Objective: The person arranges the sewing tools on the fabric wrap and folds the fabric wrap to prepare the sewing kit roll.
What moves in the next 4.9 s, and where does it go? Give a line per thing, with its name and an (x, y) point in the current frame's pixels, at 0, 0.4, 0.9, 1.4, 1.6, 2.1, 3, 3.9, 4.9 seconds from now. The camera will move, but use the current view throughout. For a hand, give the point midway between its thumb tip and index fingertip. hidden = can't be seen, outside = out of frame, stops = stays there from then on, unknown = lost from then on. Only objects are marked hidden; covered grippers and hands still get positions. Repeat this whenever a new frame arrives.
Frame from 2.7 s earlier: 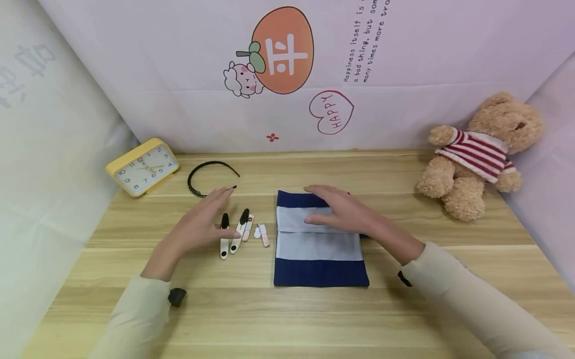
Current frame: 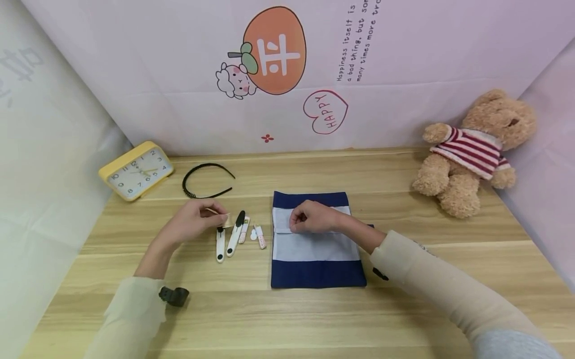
beige thread spool: (226, 219) (241, 219) (258, 219) (271, 215) (275, 216) (282, 221) (284, 228) stops
left hand: (232, 218) (246, 217) (265, 215) (277, 211) (281, 212) (285, 218) (288, 221) (282, 216) (231, 218)
right hand: (297, 231) (298, 230) (298, 230) (297, 229) (296, 229) (295, 227) (295, 227) (303, 224) (310, 228)

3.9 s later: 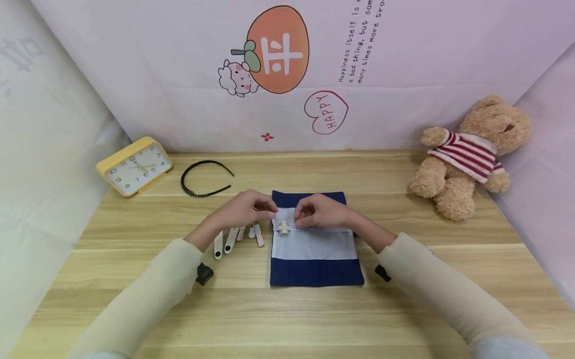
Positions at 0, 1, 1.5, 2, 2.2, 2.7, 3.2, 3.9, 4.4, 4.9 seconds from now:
white thread snips with black cap: (218, 242) (218, 242) (221, 237) (224, 236) (225, 236) (224, 234) (241, 221) (264, 216) (280, 213) (287, 206)
left hand: (281, 215) (230, 215) (231, 220) (231, 220) (233, 220) (234, 216) (249, 203) (271, 198) (285, 194) (292, 188)
right hand: (302, 223) (309, 227) stops

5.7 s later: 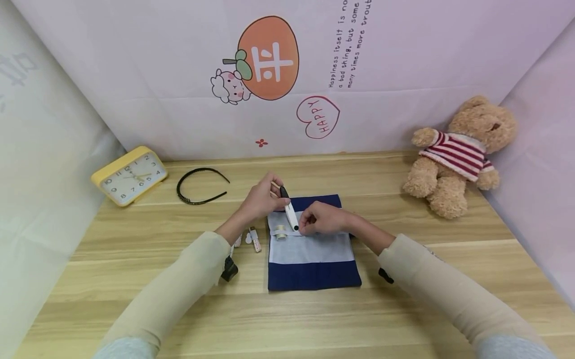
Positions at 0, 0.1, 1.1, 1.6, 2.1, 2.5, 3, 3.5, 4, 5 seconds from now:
white thread snips with black cap: (289, 208) (289, 208) (292, 212) (293, 219) (294, 227) (295, 232) (296, 238) stops
left hand: (292, 193) (292, 194) (296, 198) (298, 205) (299, 212) (299, 217) (300, 222) (291, 212) (266, 213) (244, 215)
right hand: (306, 232) (306, 233) (307, 232) (308, 233) (307, 232) (306, 232) (306, 232) (312, 230) (319, 235) (320, 234)

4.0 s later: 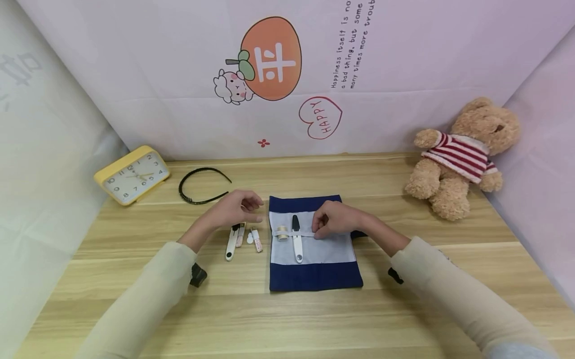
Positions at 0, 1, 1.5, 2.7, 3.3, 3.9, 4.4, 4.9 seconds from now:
white thread snips with black cap: (233, 238) (232, 237) (232, 236) (247, 219) (272, 212) (290, 206) (301, 203) (306, 210)
left hand: (268, 213) (246, 215) (248, 219) (261, 198) (282, 192) (297, 187) (302, 185) (308, 191)

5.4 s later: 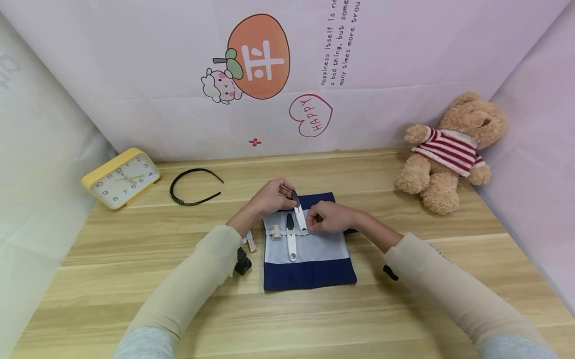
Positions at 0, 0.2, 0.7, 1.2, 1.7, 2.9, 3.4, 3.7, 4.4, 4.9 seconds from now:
white thread snips with black cap: (299, 211) (300, 214) (301, 218) (301, 222) (303, 228) stops
left hand: (301, 197) (302, 199) (304, 202) (305, 206) (306, 212) (285, 202) (267, 210) (254, 218) (241, 225) (244, 226)
right hand: (315, 231) (315, 231) (315, 230) (314, 230) (313, 229) (318, 227) (324, 225) (328, 227) (325, 233) (326, 232)

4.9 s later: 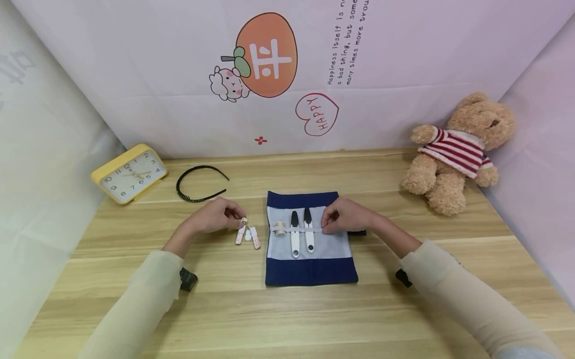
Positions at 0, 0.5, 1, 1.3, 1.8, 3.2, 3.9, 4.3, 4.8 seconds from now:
pink and white seam ripper: (242, 231) (241, 231) (243, 224) (250, 217) (270, 212) (309, 210) (318, 216) (319, 219) (320, 226)
left hand: (249, 223) (249, 222) (251, 214) (253, 207) (276, 202) (315, 200) (322, 206) (325, 209) (326, 216)

